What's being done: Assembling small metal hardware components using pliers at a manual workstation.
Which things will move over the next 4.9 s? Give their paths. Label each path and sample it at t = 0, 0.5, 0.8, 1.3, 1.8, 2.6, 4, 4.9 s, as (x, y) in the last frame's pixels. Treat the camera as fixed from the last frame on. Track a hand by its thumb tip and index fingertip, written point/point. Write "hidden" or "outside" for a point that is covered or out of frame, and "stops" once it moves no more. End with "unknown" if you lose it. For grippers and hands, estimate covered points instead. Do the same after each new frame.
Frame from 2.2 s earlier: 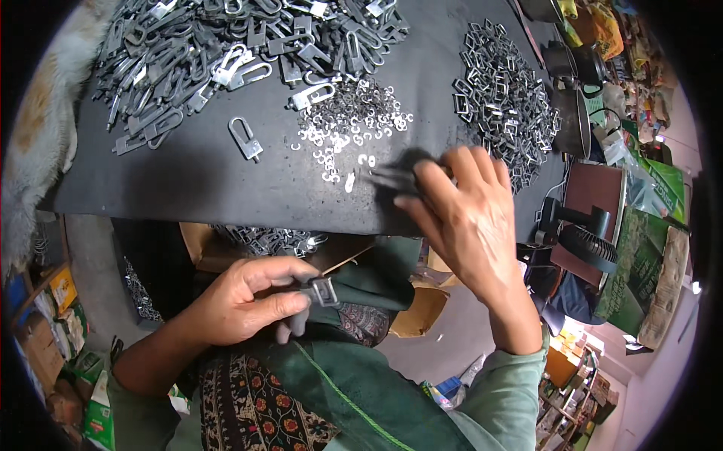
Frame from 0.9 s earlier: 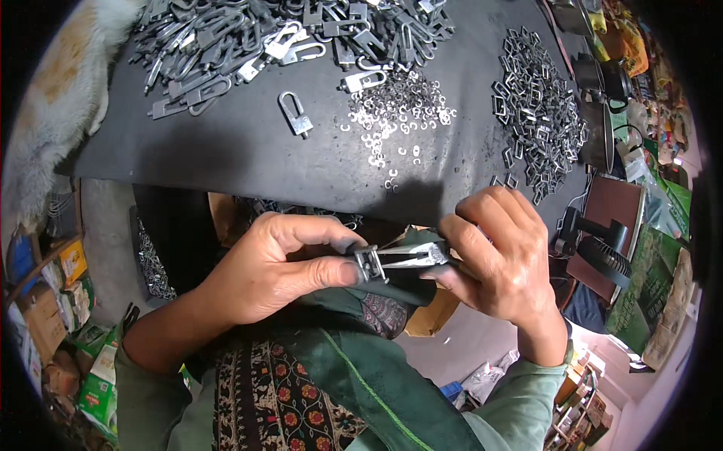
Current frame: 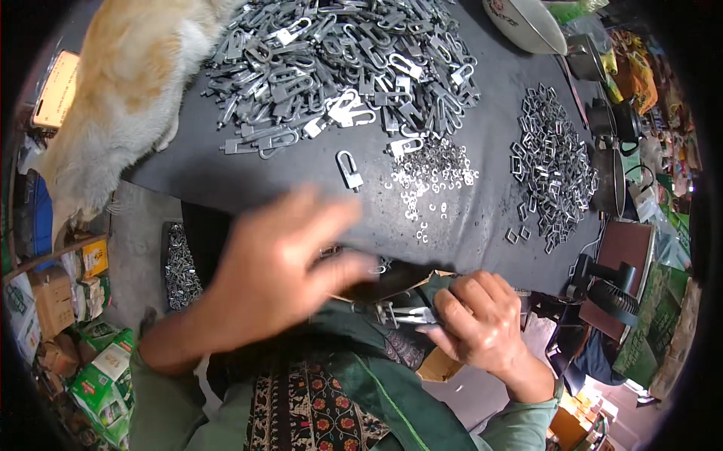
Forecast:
yellow-handled needle-nose pliers: (423, 316) (476, 283) (519, 237) (518, 245) (481, 283) (444, 298) (462, 242) (446, 291)
small bunch of metal hooks: hidden hidden hidden (298, 80) (373, 271) (393, 298) (367, 285) (380, 289)
rectangular metal ring: (512, 236) (512, 236) hidden hidden hidden (423, 292) (394, 290) (411, 298)
left hand: (356, 260)/(353, 212) (331, 50)/(343, 18) (313, 48)/(324, 18) (274, 80)/(295, 63) (384, 280)/(398, 264) (398, 301)/(407, 297) (375, 295)/(384, 282) (402, 303)/(405, 291)
right hand: (425, 324)/(443, 295) (474, 296)/(489, 283) (515, 247)/(528, 239) (515, 255)/(526, 246) (466, 290)/(473, 286) (421, 304)/(433, 297) (469, 261)/(478, 231) (444, 305)/(467, 264)

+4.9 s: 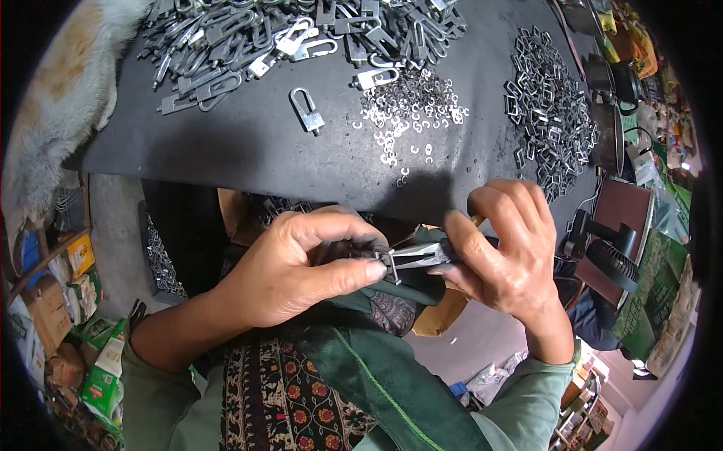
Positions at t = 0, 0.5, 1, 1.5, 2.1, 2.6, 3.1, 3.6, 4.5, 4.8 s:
yellow-handled needle-nose pliers: (437, 253) (458, 229) (525, 166) (446, 242) (414, 276) (480, 160) (470, 154) (472, 201) (420, 273) (410, 248)
small bunch of metal hooks: (356, 253) (291, 241) (319, 248) (376, 258) (383, 278) (354, 267) (354, 269) (365, 245) (354, 278) hidden
rectangular metal ring: hidden hidden hidden (407, 245) (391, 255) (377, 264) (375, 273) (388, 252) (368, 280) hidden
left hand: (383, 270)/(387, 253) (313, 259)/(321, 221) (323, 260)/(334, 239) (377, 265)/(383, 262) (383, 298)/(387, 289) (353, 280)/(369, 269) (363, 283)/(368, 263) (369, 266)/(376, 250) (352, 291)/(357, 255) (395, 46)/(432, 34)
right hand: (435, 269)/(461, 219) (469, 238)/(483, 221) (523, 175)/(537, 180) (403, 253)/(415, 245) (397, 285)/(407, 271) (480, 179)/(503, 161) (479, 172)/(490, 148) (478, 214)/(497, 173) (419, 287)/(440, 247) (421, 263)/(437, 239)

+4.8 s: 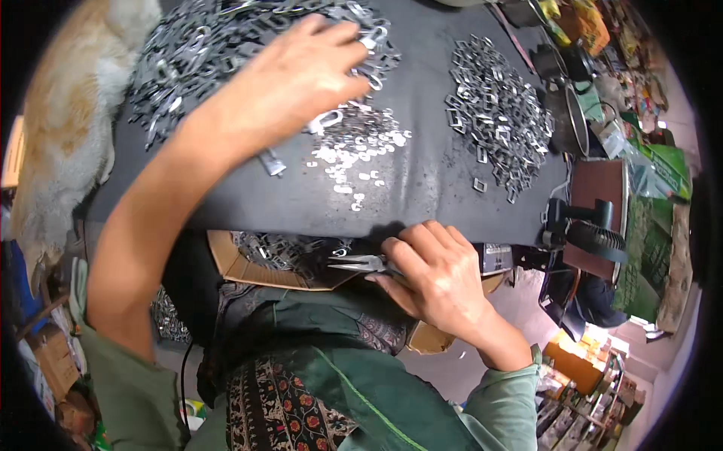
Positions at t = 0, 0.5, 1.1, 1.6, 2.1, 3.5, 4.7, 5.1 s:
yellow-handled needle-nose pliers: (376, 264) (498, 191) (413, 253) (398, 271) (391, 264) (424, 190) (404, 250) (409, 259)
small bunch of metal hooks: hidden (276, 41) (343, 265) (346, 266) (359, 272) (327, 269) (333, 256) (339, 262)
rectangular metal ring: (479, 185) (479, 185) (387, 254) (375, 265) hidden (354, 271) (359, 261) (364, 268)
left hand: (333, 94)/(362, 77) (251, 38)/(286, 28) (350, 270)/(349, 261) (360, 272)/(362, 272) (362, 271)/(361, 255) (341, 278)/(346, 268) (351, 272)/(358, 261) (351, 280)/(362, 266)
right hand: (390, 276)/(398, 252) (492, 199)/(506, 193) (388, 264)/(397, 257) (379, 278)/(388, 265) (382, 278)/(385, 265) (433, 207)/(442, 185) (415, 262)/(419, 224) (408, 276)/(419, 232)

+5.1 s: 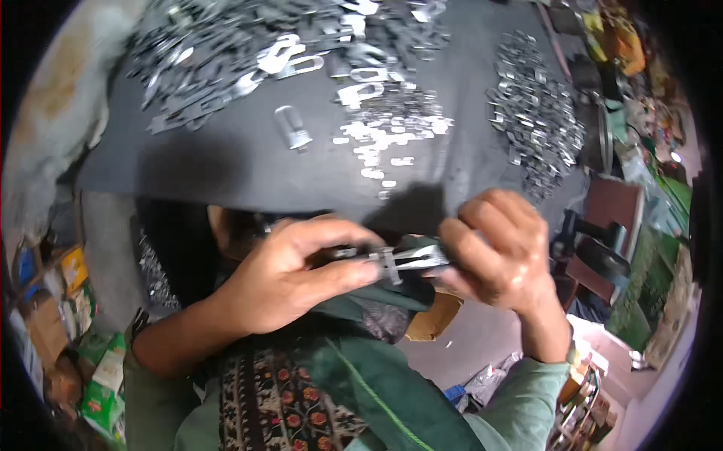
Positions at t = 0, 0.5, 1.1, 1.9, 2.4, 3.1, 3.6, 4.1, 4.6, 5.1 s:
yellow-handled needle-nose pliers: (432, 257) (522, 172) (450, 243) (420, 260) (433, 207) (422, 245) (413, 250) (396, 276) (515, 167) (510, 146)
small bunch of metal hooks: (356, 255) (278, 235) (385, 262) (377, 276) (342, 278) (343, 256) (347, 252) (340, 276) hidden hidden
rectangular metal ring: hidden hidden (414, 246) (392, 274) (365, 274) (362, 262) (369, 260) (356, 277) hidden hidden
left hand: (369, 277)/(381, 261) (282, 248)/(297, 233) (379, 261)/(390, 261) (383, 285)/(392, 290) (344, 295)/(362, 281) (346, 274)/(352, 264) (358, 271)/(364, 263) (276, 88)/(290, 39) (298, 10)/outside outside
right hand: (429, 275)/(447, 228) (508, 181)/(523, 187) (416, 251)/(431, 244) (395, 282)/(413, 269) (434, 229)/(454, 199) (424, 257)/(441, 215) (413, 266)/(432, 219) (400, 294)/(417, 264) (505, 173)/(520, 183) (507, 154)/(524, 166)

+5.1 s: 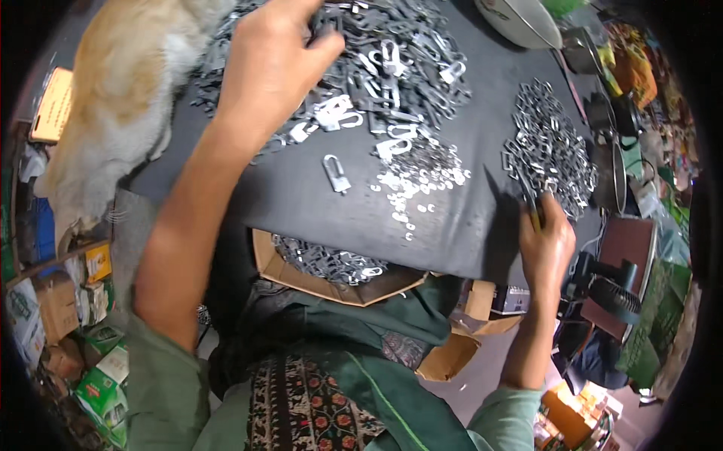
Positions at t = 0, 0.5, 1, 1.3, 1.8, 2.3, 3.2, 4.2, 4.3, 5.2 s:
yellow-handled needle-nose pliers: (530, 197) (462, 262) (454, 291) (465, 299) (414, 310) (452, 246) (430, 294) (568, 289) (565, 286) (534, 203)
small bunch of metal hooks: (324, 25) (355, 237) (388, 286) (390, 291) (367, 304) (350, 283) (359, 284) (313, 275) (313, 274) (341, 293)
rectangular metal ring: hidden (425, 261) (427, 290) (430, 302) (406, 297) (383, 292) (390, 299) hidden hidden hidden
left hand: (331, 37)/(339, 0) (376, 257)/(384, 227) (402, 298)/(400, 296) (405, 307)/(399, 306) (377, 315)/(385, 311) (371, 298)/(376, 287) (384, 308)/(384, 295) (319, 276)/(326, 260) (315, 275)/(323, 259) (339, 296)/(349, 290)
right hand: (526, 205)/(542, 216) (421, 269)/(431, 266) (430, 293)/(439, 292) (430, 302)/(439, 301) (416, 318)/(425, 296) (460, 265)/(467, 231) (433, 305)/(451, 272) (565, 292)/(570, 301) (563, 285)/(570, 294) (535, 215)/(541, 202)

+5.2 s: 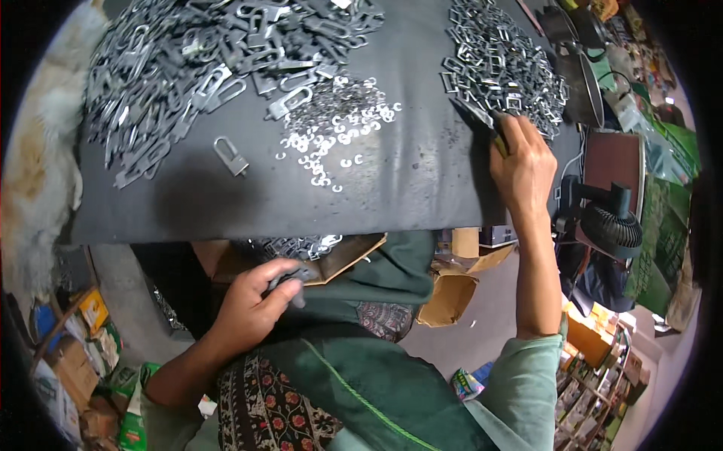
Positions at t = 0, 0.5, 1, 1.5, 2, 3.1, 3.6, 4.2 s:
yellow-handled needle-nose pliers: (493, 125) (496, 136) (393, 252) (365, 293) (347, 252) (396, 233) (378, 255) (372, 273)
small bunch of metal hooks: (293, 277) (309, 282) (315, 275) (319, 296) (288, 276) (308, 270) (306, 271) (292, 283)
rectangular metal ring: hidden hidden (349, 264) (333, 264) (320, 264) (330, 269) (327, 274) (318, 291)
left hand: (291, 282)/(301, 272) (311, 291)/(321, 280) (322, 281)/(326, 267) (330, 299)/(334, 292) (295, 282)/(309, 271) (313, 283)/(317, 267) (311, 286)/(319, 266) (308, 300)/(315, 285)
right hand: (497, 139)/(501, 123) (500, 149)/(510, 143) (354, 268)/(356, 257) (352, 300)/(361, 284) (349, 265)/(372, 238) (399, 235)/(410, 189) (378, 274)/(386, 229) (382, 285)/(394, 237)

